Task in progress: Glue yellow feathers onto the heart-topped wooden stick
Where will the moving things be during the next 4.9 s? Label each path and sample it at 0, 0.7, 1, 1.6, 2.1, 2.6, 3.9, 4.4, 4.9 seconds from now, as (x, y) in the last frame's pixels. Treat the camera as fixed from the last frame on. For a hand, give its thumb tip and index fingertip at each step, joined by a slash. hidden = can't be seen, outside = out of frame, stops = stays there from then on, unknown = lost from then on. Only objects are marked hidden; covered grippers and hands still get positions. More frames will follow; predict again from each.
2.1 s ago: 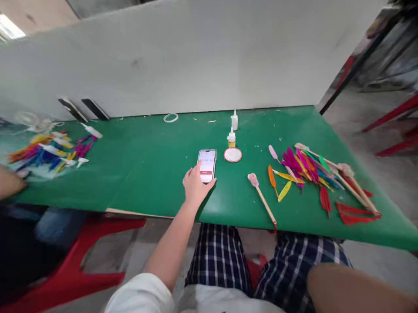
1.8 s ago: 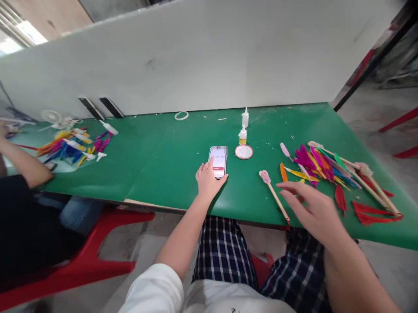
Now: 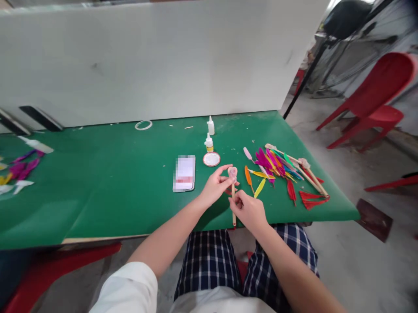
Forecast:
heart-topped wooden stick with red tassel: (233, 195) (229, 185) (229, 186) (229, 189) (231, 189) (231, 187) (253, 185) stops
small flat pale pink stick: hidden hidden hidden (263, 158) (237, 155) (243, 156) stops
orange feather: (248, 177) (248, 177) (248, 177) (248, 177) (248, 177) (248, 177) (228, 176) (249, 172) (248, 170)
left hand: (236, 179)/(233, 167) (228, 171)/(223, 166) (229, 172)/(224, 167) (232, 176)/(228, 169) (232, 178)/(228, 171) (231, 177)/(227, 170) (231, 170)/(231, 172) (255, 170)/(254, 154) (264, 172)/(269, 169)
right hand: (232, 199)/(236, 205) (263, 167)/(265, 168) (263, 169)/(262, 170) (266, 164)/(266, 163) (238, 157)/(238, 158) (263, 166)/(266, 173) (270, 167)/(271, 167) (284, 169)/(283, 163) (296, 164)/(293, 159)

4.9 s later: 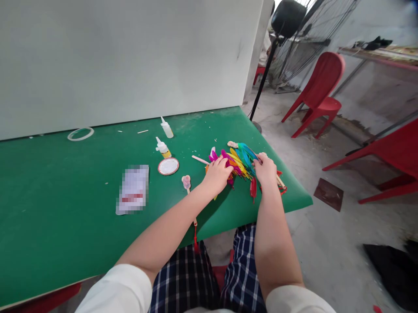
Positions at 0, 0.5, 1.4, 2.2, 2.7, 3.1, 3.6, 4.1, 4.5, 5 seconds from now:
bunch of magenta feathers: (224, 162) (217, 157) (228, 165) (226, 161) (220, 164) (215, 157) (211, 153) (213, 154) (220, 159) (218, 165)
left hand: (226, 173)/(231, 169) (233, 169)/(239, 163) (221, 170)/(228, 164) (237, 174)/(228, 154) (222, 169)/(217, 149) (218, 168)/(210, 147) (218, 161)/(206, 145) (213, 161)/(205, 142) (220, 160)/(217, 144) (212, 158)/(214, 157)
right hand: (255, 160)/(253, 156) (242, 169)/(242, 166) (244, 170)/(243, 168) (242, 167)/(240, 161) (243, 166)/(244, 158) (236, 172)/(239, 159) (235, 171)/(237, 166) (236, 172)/(238, 167) (243, 167)/(243, 167) (242, 163)/(244, 163)

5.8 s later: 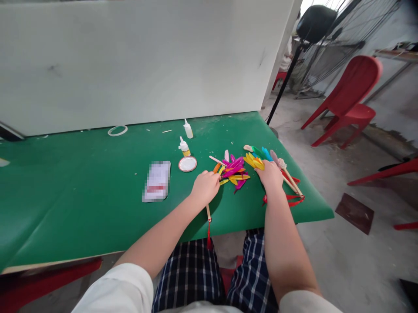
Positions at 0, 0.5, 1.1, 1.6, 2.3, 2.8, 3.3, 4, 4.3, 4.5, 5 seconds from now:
bunch of magenta feathers: (234, 167) (234, 167) (234, 167) (231, 162) (225, 157) stops
bunch of yellow feathers: (254, 162) (254, 164) (263, 154) (242, 166) (256, 163) (258, 158) (262, 169) (270, 168) (257, 168) (257, 169) (281, 165)
left hand: (218, 180)/(220, 181) (241, 184)/(236, 184) (225, 166)/(223, 165) (227, 171)/(226, 172) (221, 165)/(223, 162) (243, 181)/(245, 178) (242, 182)/(242, 184) (237, 174)/(234, 177) (250, 185)/(249, 173) (247, 184)/(245, 172) (238, 178)/(241, 174)
right hand: (256, 168)/(260, 165) (256, 169)/(257, 169) (259, 161)/(257, 163) (237, 174)/(242, 174) (244, 172)/(249, 174) (249, 164)/(252, 167) (256, 162)/(256, 165) (273, 153)/(258, 158) (259, 156)/(246, 158) (253, 161)/(247, 161) (279, 157)/(275, 159)

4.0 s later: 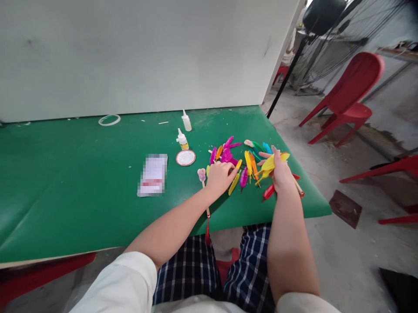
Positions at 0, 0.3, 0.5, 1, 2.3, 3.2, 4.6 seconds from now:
bunch of yellow feathers: (272, 163) (259, 164) (259, 164) (283, 161) hidden (257, 167) (264, 155)
left hand: (237, 169)/(234, 172) (251, 180)/(250, 169) (248, 180)/(246, 167) (239, 174)/(242, 170) (228, 166)/(232, 161) (232, 162)/(233, 163) (230, 163)/(231, 164)
right hand: (276, 149)/(259, 153) (262, 151)/(248, 153) (255, 156)/(248, 156) (282, 153)/(277, 155) unknown

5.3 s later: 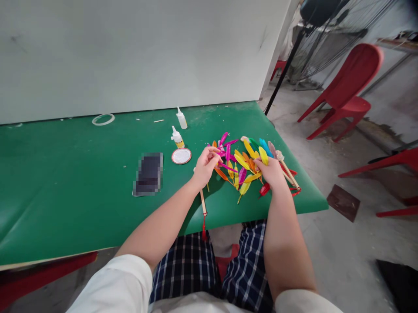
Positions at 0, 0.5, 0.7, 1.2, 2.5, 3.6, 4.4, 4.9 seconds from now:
bunch of yellow feathers: (252, 160) (247, 163) (247, 162) (247, 164) (254, 165) (241, 167) stops
golden yellow feather: hidden hidden hidden hidden (239, 145) (185, 169) (199, 182) (195, 182)
lemon yellow feather: hidden hidden hidden hidden (269, 154) (205, 170) (211, 162) (213, 174)
left hand: (218, 155)/(219, 153) (223, 165)/(223, 142) (227, 166)/(228, 143) (225, 161)/(227, 146) (243, 171)/(243, 160) (186, 163)/(187, 167) (201, 178)/(197, 186) (198, 177)/(189, 185)
right hand: (256, 161)/(255, 163) (250, 170)/(255, 167) (250, 171)/(254, 167) (252, 168)/(253, 170) (250, 159)/(250, 155) (208, 162)/(204, 174) (211, 162)/(214, 163) (217, 172)/(222, 174)

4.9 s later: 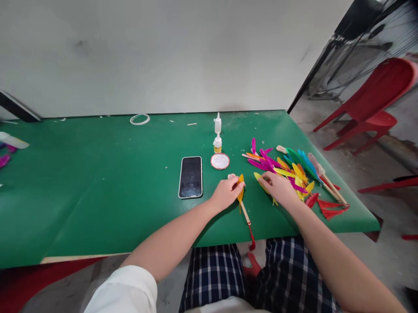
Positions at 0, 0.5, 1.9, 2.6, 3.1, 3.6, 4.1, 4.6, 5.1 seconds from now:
glue bottle with yellow label: (217, 144) (218, 144) (238, 169) (244, 170) (246, 171) (243, 173) (248, 168) (249, 168) (252, 167)
golden yellow feather: (241, 189) (241, 178) (213, 172) (204, 173) (204, 174) (205, 175) (205, 175) (208, 176) (219, 177)
lemon yellow feather: (263, 183) hidden (279, 184) (279, 184) (279, 184) (279, 184) hidden hidden hidden
left hand: (244, 183)/(235, 191) (243, 179)/(243, 184) (218, 169)/(218, 164) (214, 164)/(214, 161) (216, 168)/(216, 166) (218, 168)/(217, 166) (218, 169)/(218, 166) (221, 170)/(220, 168) (228, 174)/(228, 171)
right hand: (259, 179)/(263, 182) (219, 149)/(222, 140) (232, 178)/(237, 173) (239, 175)/(239, 167) (240, 173)/(236, 168) (234, 176)/(240, 178) (253, 157)/(238, 159) (248, 165)/(244, 161) (258, 155)/(248, 153)

